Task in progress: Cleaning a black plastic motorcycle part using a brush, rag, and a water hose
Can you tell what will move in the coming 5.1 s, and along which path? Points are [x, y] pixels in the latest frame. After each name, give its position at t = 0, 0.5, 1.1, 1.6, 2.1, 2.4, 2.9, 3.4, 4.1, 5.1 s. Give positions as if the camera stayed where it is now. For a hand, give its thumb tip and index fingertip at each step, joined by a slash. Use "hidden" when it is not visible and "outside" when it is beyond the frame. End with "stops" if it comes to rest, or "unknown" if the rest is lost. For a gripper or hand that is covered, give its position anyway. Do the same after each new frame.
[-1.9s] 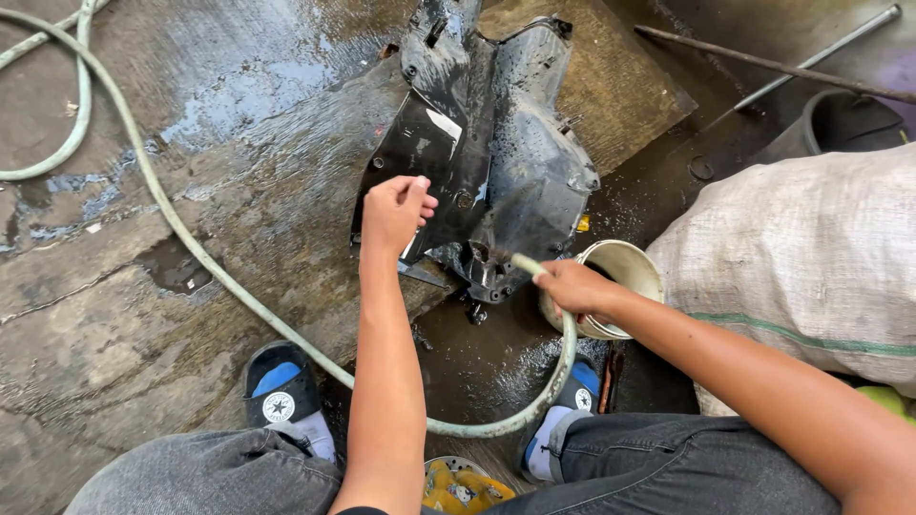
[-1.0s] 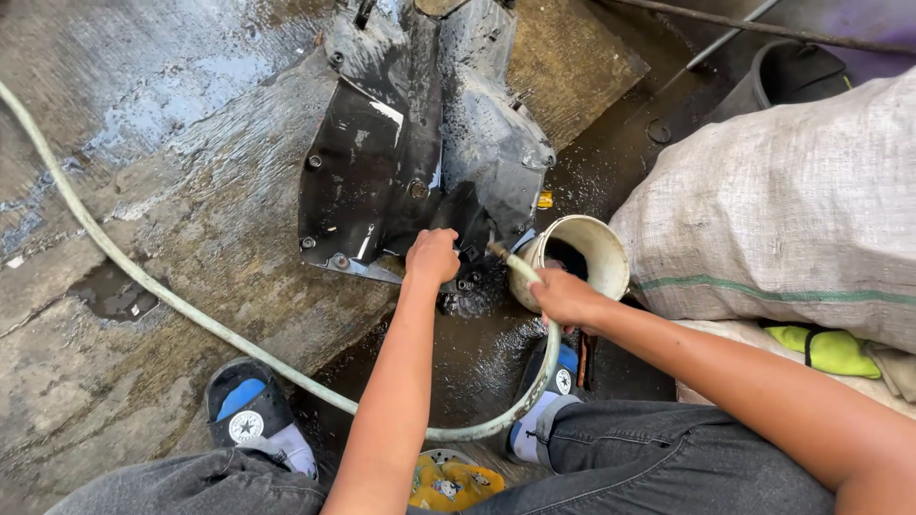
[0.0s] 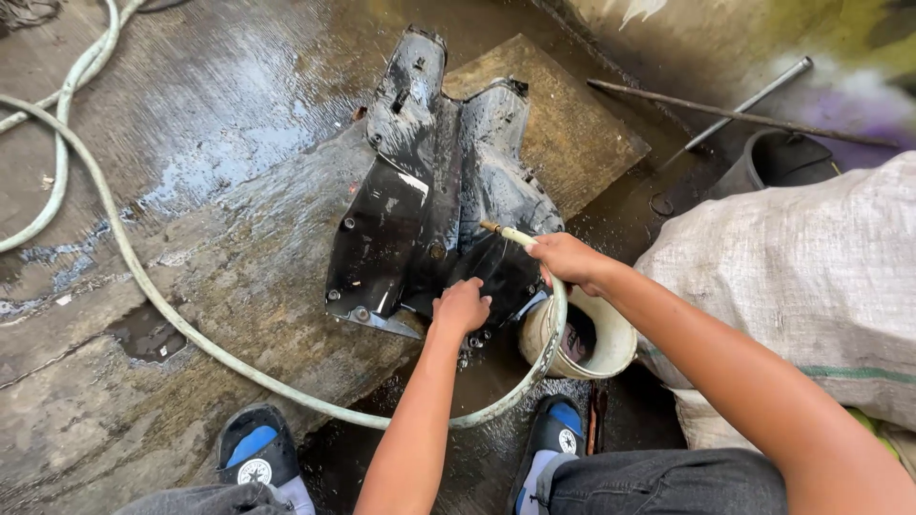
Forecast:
pale green water hose: [208, 346] [154, 292] [132, 266] [120, 258] [118, 276] [101, 282] [97, 282] [96, 276] [97, 272] [106, 288]
left hand: [484, 300]/[477, 285] [426, 138]/[431, 134] [347, 136]/[356, 135] [347, 135]/[354, 132] [351, 135]/[352, 139] stops
right hand: [531, 247]/[526, 247] [509, 215]/[500, 218] [449, 137]/[437, 144] [459, 148]/[446, 163] [447, 105]/[437, 115] [457, 93]/[446, 97] [473, 120]/[461, 130] [469, 129]/[454, 141] [492, 113]/[473, 120] [517, 135]/[509, 143]

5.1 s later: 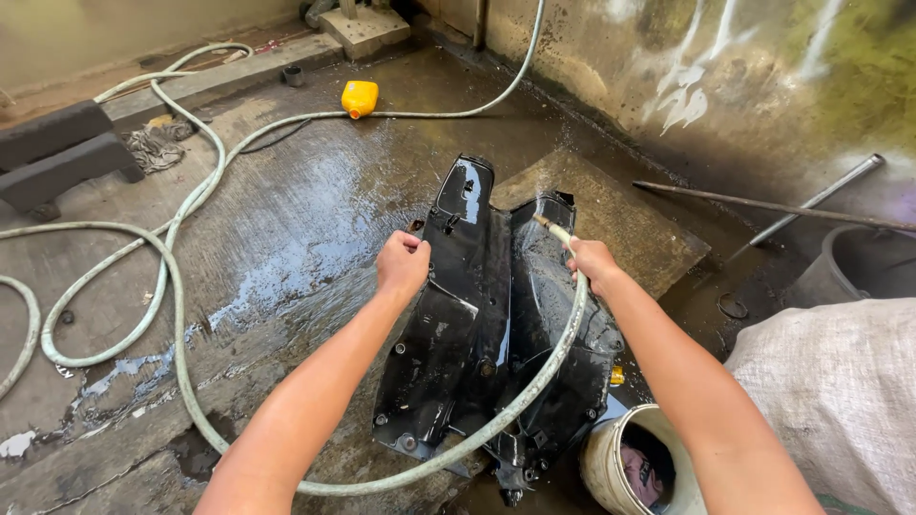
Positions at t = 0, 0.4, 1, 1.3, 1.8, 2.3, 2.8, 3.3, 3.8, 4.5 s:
pale green water hose: [186, 389] [203, 372] [223, 355] [220, 359] [236, 353] [243, 351] [263, 352] [256, 369] [275, 416] [326, 461]
left hand: [426, 247]/[421, 250] [433, 238]/[419, 238] [444, 245]/[431, 238] [453, 246]/[439, 235] [445, 267]/[433, 252] [474, 285]/[466, 264] [486, 296]/[480, 274] [520, 305]/[517, 285] [625, 440]/[613, 433] outside
right hand: [577, 237]/[568, 244] [605, 273]/[602, 281] [603, 275]/[597, 283] [629, 301]/[623, 314] [651, 297]/[650, 318] [645, 300]/[651, 322] [647, 281]/[647, 300] [637, 284]/[642, 307] [690, 432]/[706, 448] [647, 414]/[665, 426]

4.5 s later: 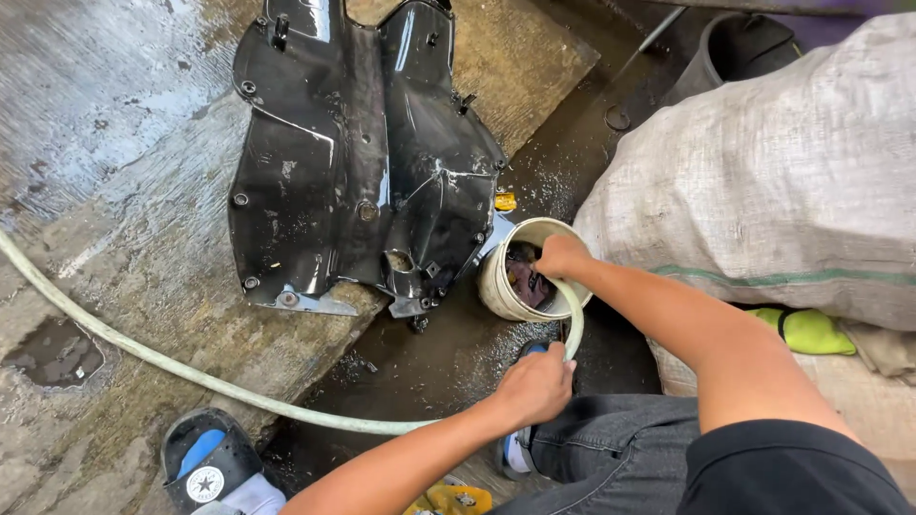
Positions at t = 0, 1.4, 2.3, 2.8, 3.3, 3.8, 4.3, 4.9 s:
pale green water hose: [186, 373] [184, 377] [184, 382] [182, 384] [178, 391] [174, 392] [227, 401] [227, 401]
purple rag: [530, 283] [530, 283] [530, 283] [530, 283] [530, 283] [512, 278] [529, 259] [539, 249]
left hand: [568, 362]/[556, 363] [573, 370]/[556, 375] [569, 368]/[552, 373] [573, 368]/[556, 374] [564, 360]/[552, 359] [528, 320]/[523, 320] [510, 232]/[527, 240] [534, 251]/[534, 247]
right hand: [538, 261]/[554, 269] [534, 263]/[533, 284] [534, 274]/[543, 286] [539, 267]/[536, 290] [544, 286]/[553, 287] [515, 305]/[517, 299] [539, 240]/[530, 237] [540, 257]/[524, 250]

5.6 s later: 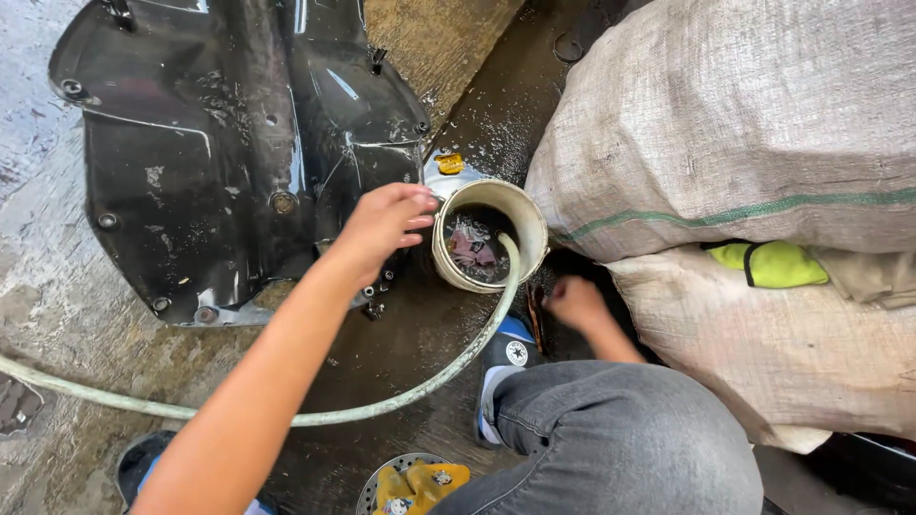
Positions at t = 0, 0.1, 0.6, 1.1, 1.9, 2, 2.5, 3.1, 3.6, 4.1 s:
black plastic motorcycle panel: [258, 143] [258, 143] [258, 143] [258, 143] [258, 143] [258, 143] [276, 146] [335, 151] [274, 154] [281, 157]
orange toothbrush: [534, 315] [532, 312] [536, 311] [602, 181] [498, 125] [486, 118] [429, 87] [545, 69] [495, 213] [509, 221]
dark-handled paintbrush: [542, 309] [541, 305] [543, 317] [603, 169] [434, 103] [421, 95] stops
left hand: [421, 202]/[425, 194] [395, 200]/[400, 194] [334, 178]/[336, 168] [49, 186]/[24, 170] [188, 349]/[168, 344] [181, 353]/[167, 365] [208, 342]/[203, 334] [93, 332]/[140, 286] [150, 208]/[127, 186] [158, 236]/[134, 227]
right hand: [548, 298]/[554, 296] [534, 318]/[550, 317] [543, 320]/[556, 329] [624, 185]/[646, 194] [434, 121]/[451, 110] [440, 107]/[441, 114] [432, 125]/[431, 135] [567, 88]/[564, 95] [516, 202]/[511, 208] [514, 216]/[513, 216]

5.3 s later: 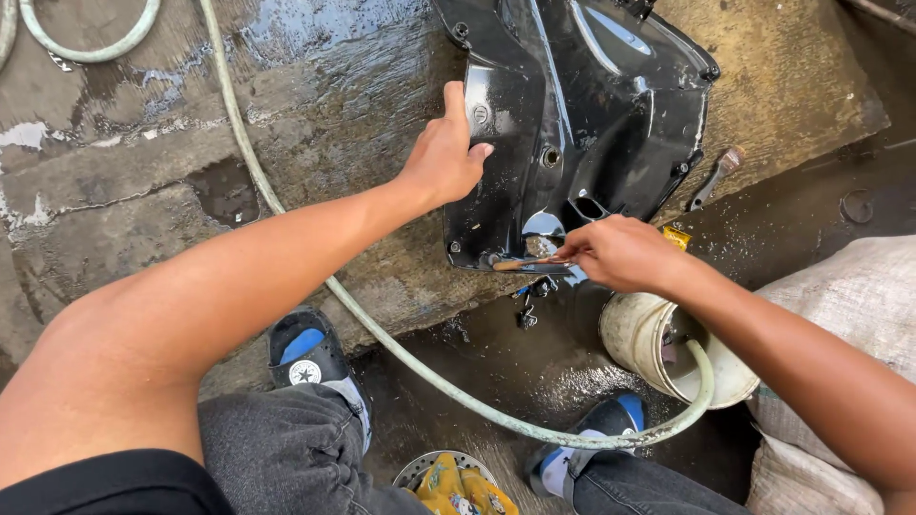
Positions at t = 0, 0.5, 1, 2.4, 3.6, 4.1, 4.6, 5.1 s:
orange toothbrush: [532, 263] [538, 262] [524, 259] [502, 223] [526, 225] [512, 231] [485, 223] [526, 189]
left hand: [476, 149]/[464, 99] [475, 150]/[463, 103] [475, 148]/[461, 99] [475, 149]/[460, 100] [478, 156]/[460, 104] [480, 154]/[460, 105] [478, 151]/[461, 107] [477, 171]/[447, 153]
right hand: [590, 254]/[571, 258] [592, 256]/[578, 258] [574, 253]/[562, 250] [544, 210]/[532, 204] [568, 215]/[559, 211] [552, 216]/[543, 211] [528, 197]/[514, 194] [573, 189]/[570, 186]

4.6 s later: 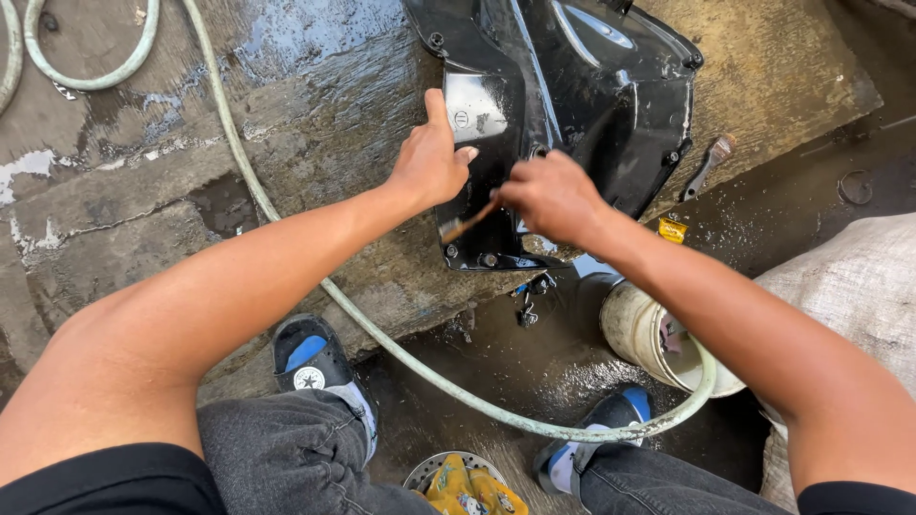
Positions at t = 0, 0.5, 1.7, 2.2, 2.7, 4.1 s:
black plastic motorcycle panel: [561, 117] [552, 104] [545, 104] [517, 91] stops
orange toothbrush: [474, 219] [511, 182] [687, 315] [689, 318] [651, 248] [555, 254]
left hand: [462, 148]/[442, 106] [463, 168]/[433, 153] [408, 201]/[508, 149] [456, 227]/[524, 150] [479, 232]/[538, 154] [478, 231]/[537, 153]
right hand: [515, 190]/[501, 188] [557, 179]/[554, 176] [706, 319]/[704, 323] [715, 328]/[703, 322] [710, 286]/[688, 274] [591, 261]/[580, 259]

